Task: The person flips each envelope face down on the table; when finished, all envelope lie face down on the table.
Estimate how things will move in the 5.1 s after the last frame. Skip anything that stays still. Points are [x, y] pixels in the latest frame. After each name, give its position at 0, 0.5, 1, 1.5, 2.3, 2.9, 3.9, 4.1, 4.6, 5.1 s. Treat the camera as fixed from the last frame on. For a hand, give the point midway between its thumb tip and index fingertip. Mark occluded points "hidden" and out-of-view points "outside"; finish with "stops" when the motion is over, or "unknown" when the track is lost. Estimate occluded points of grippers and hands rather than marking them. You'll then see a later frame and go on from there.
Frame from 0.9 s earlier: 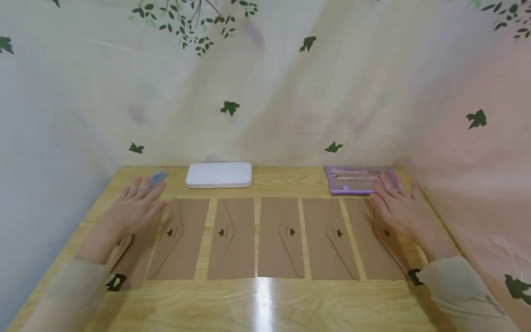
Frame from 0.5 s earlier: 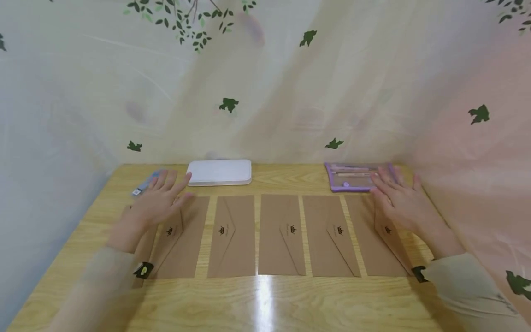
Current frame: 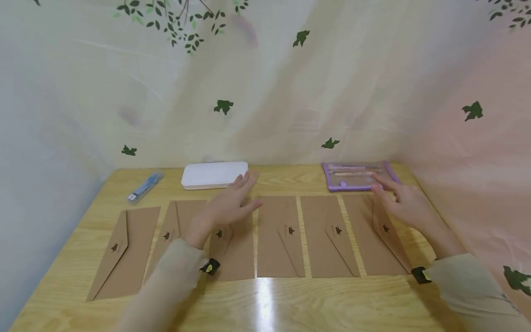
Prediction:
left hand: [261, 186] [313, 195] [338, 203] [352, 220] [351, 223] [350, 223] [356, 222] stops
right hand: [373, 182] [384, 189] [389, 204] [392, 212] [385, 216] [385, 216] [388, 215] stops

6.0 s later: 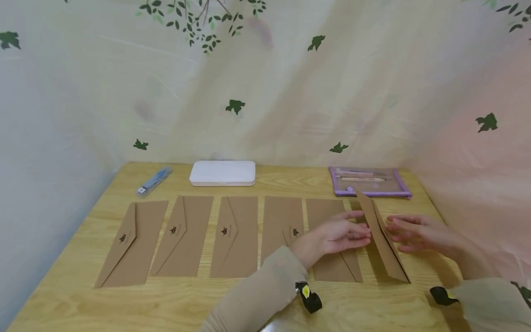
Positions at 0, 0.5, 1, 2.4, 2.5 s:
left hand: [367, 222] [369, 218] [368, 217] [373, 212] [373, 213]

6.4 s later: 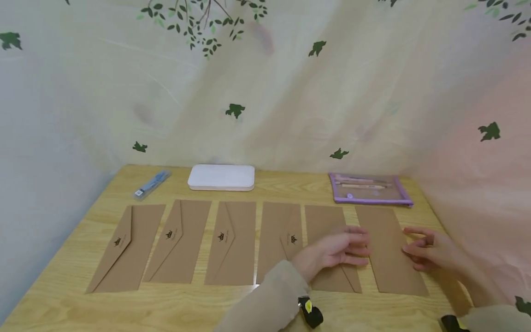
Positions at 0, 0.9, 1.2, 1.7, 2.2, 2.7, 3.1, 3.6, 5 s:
left hand: [368, 235] [322, 224] [313, 228] [313, 228] [315, 231] [313, 231] [313, 232] [316, 233] [313, 228]
right hand: [399, 239] [350, 224] stops

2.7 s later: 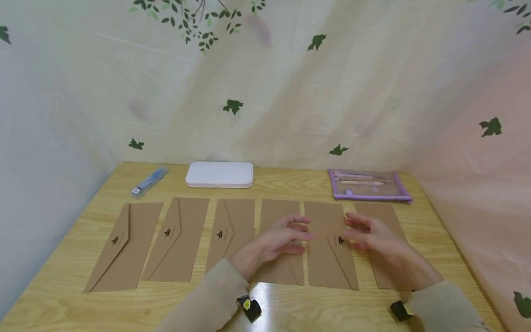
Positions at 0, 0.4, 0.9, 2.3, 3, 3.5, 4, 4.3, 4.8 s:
left hand: [312, 229] [312, 229] [316, 231] [313, 226] [312, 228] [315, 229] [316, 227] [318, 225] [323, 223]
right hand: [345, 224] [345, 224] [347, 223] [347, 223] [345, 223] [343, 223] [342, 224] [339, 224] [332, 225]

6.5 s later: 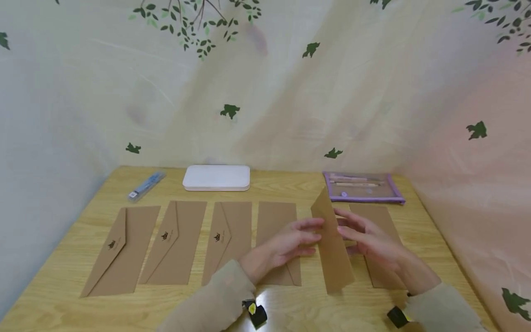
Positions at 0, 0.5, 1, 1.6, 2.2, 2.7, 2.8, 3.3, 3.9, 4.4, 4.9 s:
left hand: [324, 229] [322, 231] [317, 228] [314, 227] [314, 230] [315, 230] [314, 229] [310, 225] [281, 212] [267, 222] [264, 225]
right hand: [336, 219] [340, 221] [345, 221] [350, 227] [348, 233] [346, 234] [346, 233] [343, 223] [323, 214] [306, 220] [297, 220]

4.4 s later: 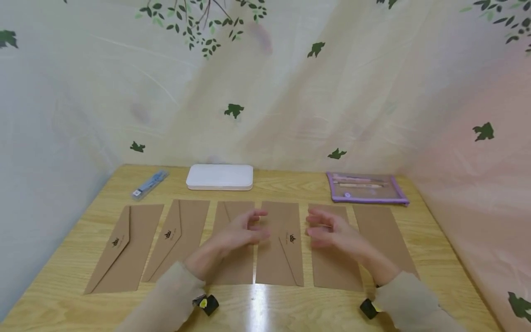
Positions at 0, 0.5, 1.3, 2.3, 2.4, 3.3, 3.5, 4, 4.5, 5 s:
left hand: [270, 222] [267, 225] [263, 224] [263, 226] [263, 226] [256, 220] stops
right hand: [309, 220] [300, 221] [299, 220] [297, 220] [297, 220] [297, 221] [297, 221] [298, 224] stops

